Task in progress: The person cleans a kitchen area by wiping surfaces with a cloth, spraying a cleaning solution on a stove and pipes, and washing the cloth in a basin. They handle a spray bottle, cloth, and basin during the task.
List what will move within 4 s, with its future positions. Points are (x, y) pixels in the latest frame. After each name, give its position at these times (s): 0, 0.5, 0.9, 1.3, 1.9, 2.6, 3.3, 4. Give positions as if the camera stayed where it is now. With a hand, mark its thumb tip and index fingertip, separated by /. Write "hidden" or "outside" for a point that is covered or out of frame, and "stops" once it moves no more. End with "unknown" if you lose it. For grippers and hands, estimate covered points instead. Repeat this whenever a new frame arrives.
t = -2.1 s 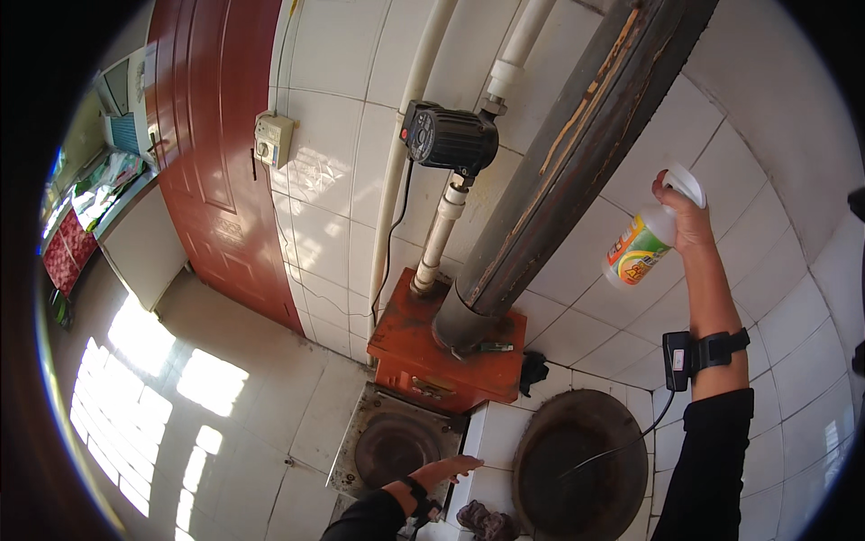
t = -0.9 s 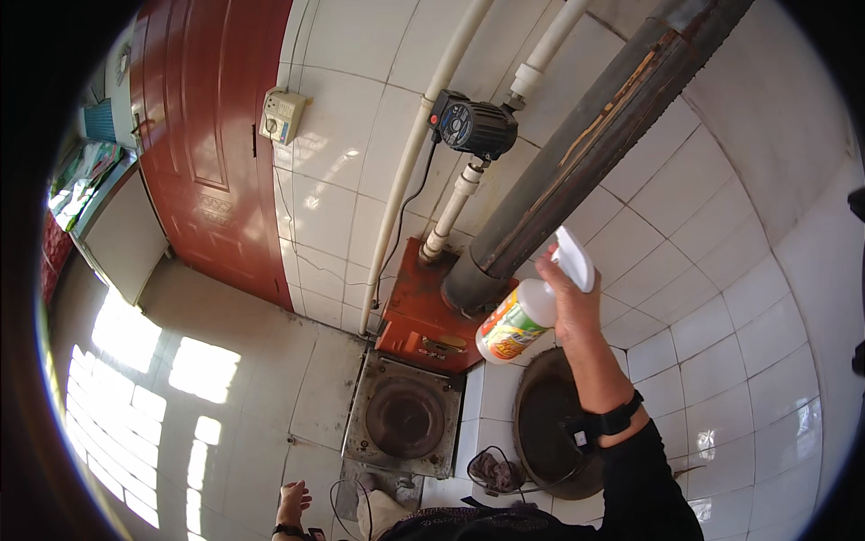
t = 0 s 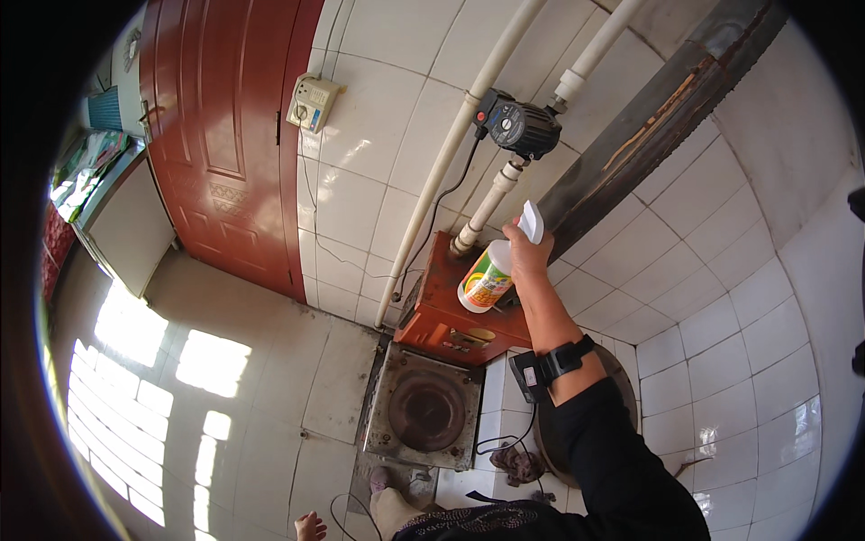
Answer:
white spray bottle with colorful label: (492, 270) (462, 257) (505, 166) (521, 138) (539, 109) (569, 226) (640, 505) (638, 498)
left hand: (313, 514)/(318, 513) (307, 515)/(313, 516) (303, 500)/(308, 501) (310, 478)/(314, 478) (311, 471)/(315, 471) (312, 476)/(314, 473) (351, 430)/(346, 428) (520, 500)/(533, 489)
right hand: (504, 223)/(513, 217) (473, 207)/(478, 203) (538, 105)/(550, 103) (547, 72)/(556, 74) (583, 52)/(591, 59) (594, 163)/(597, 155) (655, 483)/(659, 482) (655, 490)/(657, 495)

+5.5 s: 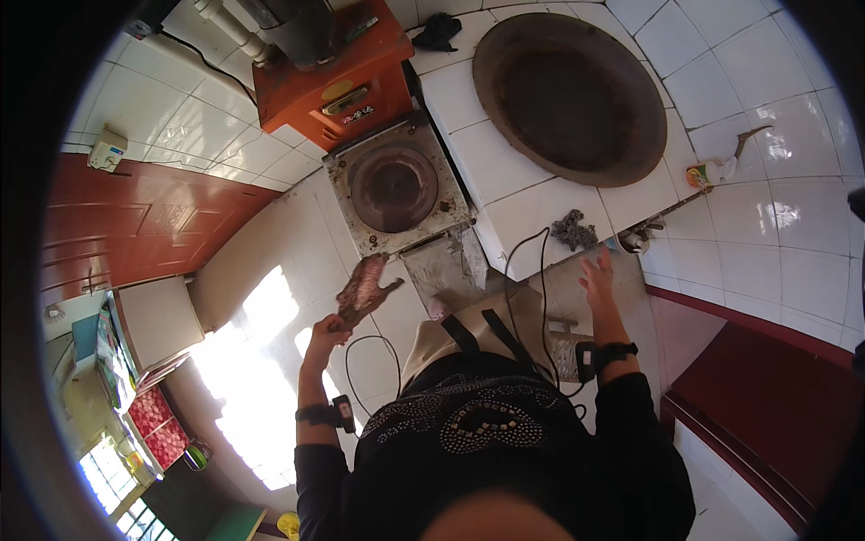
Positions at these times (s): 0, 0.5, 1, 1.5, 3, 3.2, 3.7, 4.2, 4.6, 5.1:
brown cleaning cloth: (364, 289) (317, 464) (384, 483) (294, 485) (251, 496) (222, 490) (216, 505) (175, 493) (142, 479) (130, 450)
left hand: (348, 335)/(345, 329) (318, 476)/(308, 463) (366, 497)/(366, 494) (312, 493)/(310, 487) (261, 503)/(261, 499) (236, 502)/(236, 498) (227, 515)/(226, 510) (184, 500)/(185, 497) (149, 486)/(149, 481) (131, 460)/(131, 455)
right hand: (583, 258)/(603, 249) (569, 221)/(588, 215) (578, 227)/(586, 219) (396, 295)/(402, 285) (173, 361)/(174, 357) (164, 368)/(165, 364) (153, 410)/(154, 407) (144, 413)/(144, 409) (135, 445)/(136, 443) (126, 443)/(128, 444)

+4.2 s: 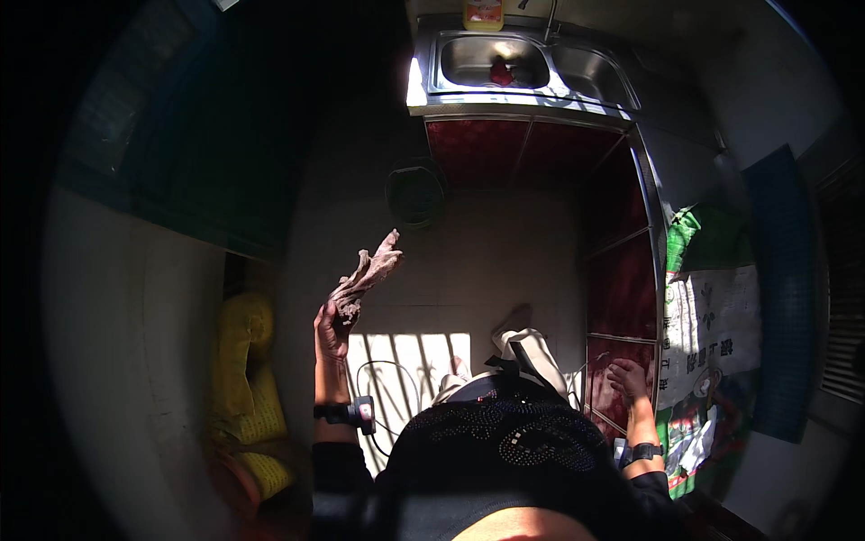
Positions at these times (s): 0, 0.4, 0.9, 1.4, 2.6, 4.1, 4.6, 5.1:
brown cleaning cloth: (362, 279) (447, 115) (543, 60) (509, 66) (465, 90) (343, 501) (283, 516) (261, 496)
left hand: (331, 302)/(341, 290) (414, 109)/(432, 108) (521, 50)/(530, 55) (488, 60)/(494, 80) (449, 76)/(454, 72) (341, 513)/(336, 509) (281, 524)/(274, 518) (258, 500)/(254, 495)
right hand: (612, 365)/(614, 360) (569, 169)/(564, 150) (563, 60)/(551, 60) (516, 61)/(505, 65) (530, 5)/outside (331, 252)/(336, 245) (237, 344)/(241, 338) (299, 404)/(307, 396)

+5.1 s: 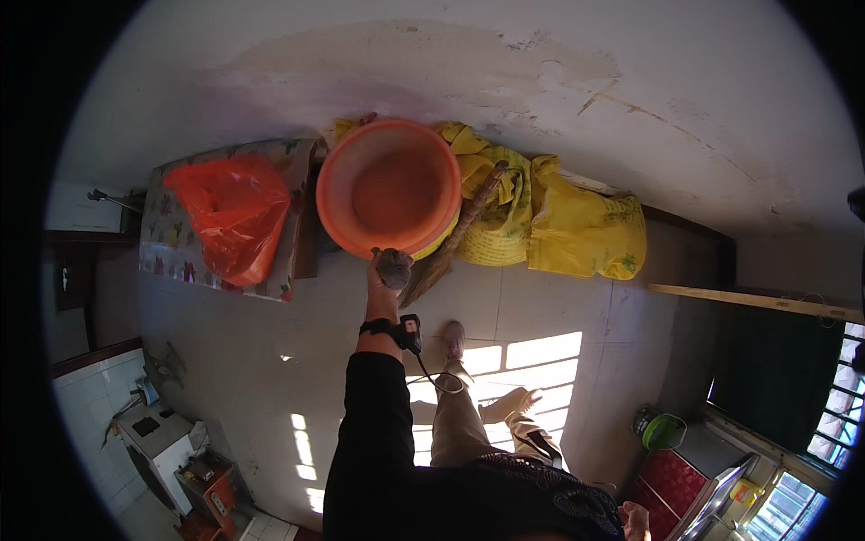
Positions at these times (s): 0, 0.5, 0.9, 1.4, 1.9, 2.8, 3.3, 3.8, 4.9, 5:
brown cleaning cloth: (393, 268) (351, 267) (405, 389) (604, 476) (681, 507) (700, 524) (700, 525) (708, 517) (693, 515) (693, 515)
orange plastic basin: (389, 188) (383, 200) (488, 327) (633, 460) (672, 519) outside stops
left hand: (376, 250)/(389, 248) (340, 244)/(361, 257) (423, 378)/(422, 381) (621, 469)/(607, 475) (690, 504)/(685, 506) (707, 522)/(704, 523) (709, 523)/(702, 524) (719, 508)/(716, 511) (675, 447)/(665, 447) (675, 443)/(665, 443)
right hand: (624, 491)/(624, 488) (567, 520)/(567, 516) outside/(508, 537) outside outside outside outside outside (694, 513)/(695, 513) (694, 513)/(695, 513)

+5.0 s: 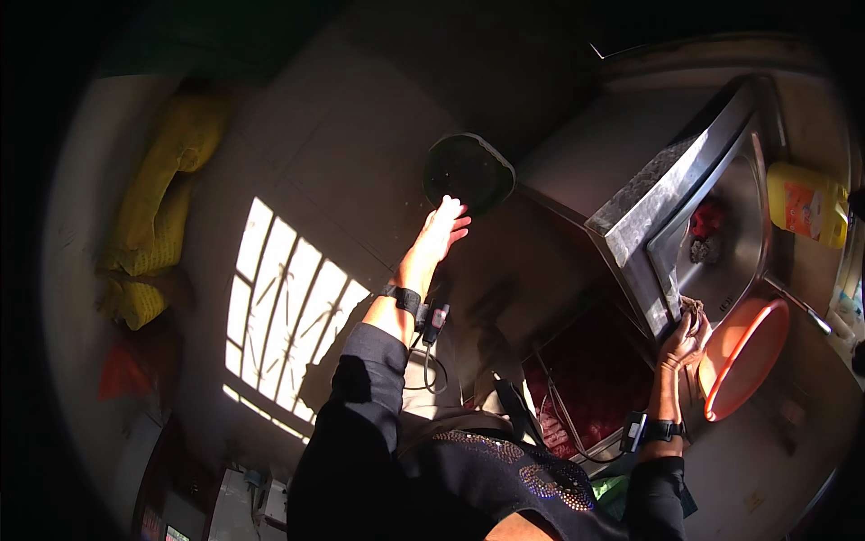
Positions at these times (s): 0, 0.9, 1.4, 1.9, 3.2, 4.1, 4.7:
brown cleaning cloth: (691, 315) (687, 320) (685, 312) (594, 399) (622, 501) (619, 497) (630, 502)
green bucket with white handle: (468, 174) (461, 179) (449, 252) (565, 468) (694, 483) (696, 461) (702, 462)
left hand: (447, 196)/(458, 202) (443, 185)/(450, 199) (446, 273)/(445, 281) (546, 510)/(531, 500) (727, 535)/(728, 527) (739, 503)/(738, 496) (744, 501)/(743, 493)
right hand: (689, 311)/(695, 308) (684, 324)/(695, 318) (678, 309)/(695, 305) (598, 403)/(605, 379) (638, 496)/(650, 475) (630, 492)/(634, 485) (635, 502)/(638, 496)

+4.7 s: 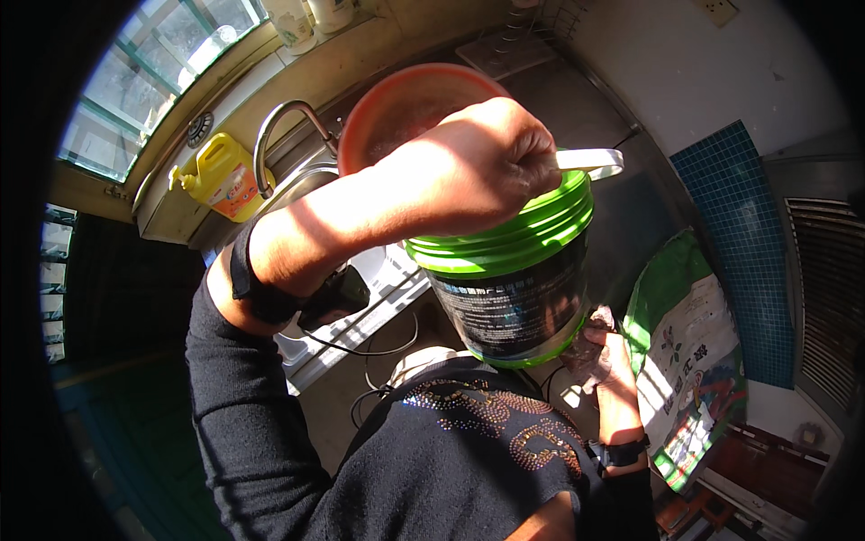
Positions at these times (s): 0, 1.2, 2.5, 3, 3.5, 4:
brown cleaning cloth: (587, 352) (562, 339) (618, 276) (615, 273) (570, 228) (547, 153)
orange plastic basin: (419, 119) (419, 119) (419, 119) (419, 119) (419, 119) (422, 146)
green bucket with white handle: (504, 266) (492, 231) (654, 179) (660, 202) (650, 193) (650, 193)
left hand: (556, 180)/(534, 189) (564, 156)/(533, 169) (730, 157)/(716, 148) (726, 195)/(714, 186) (373, 231)/(371, 236) (385, 204)/(381, 209)
right hand: (593, 344)/(594, 330) (561, 312)/(555, 291) (626, 264)/(616, 258) (620, 265)/(604, 258) (571, 211)/(562, 205) (533, 146)/(537, 134)

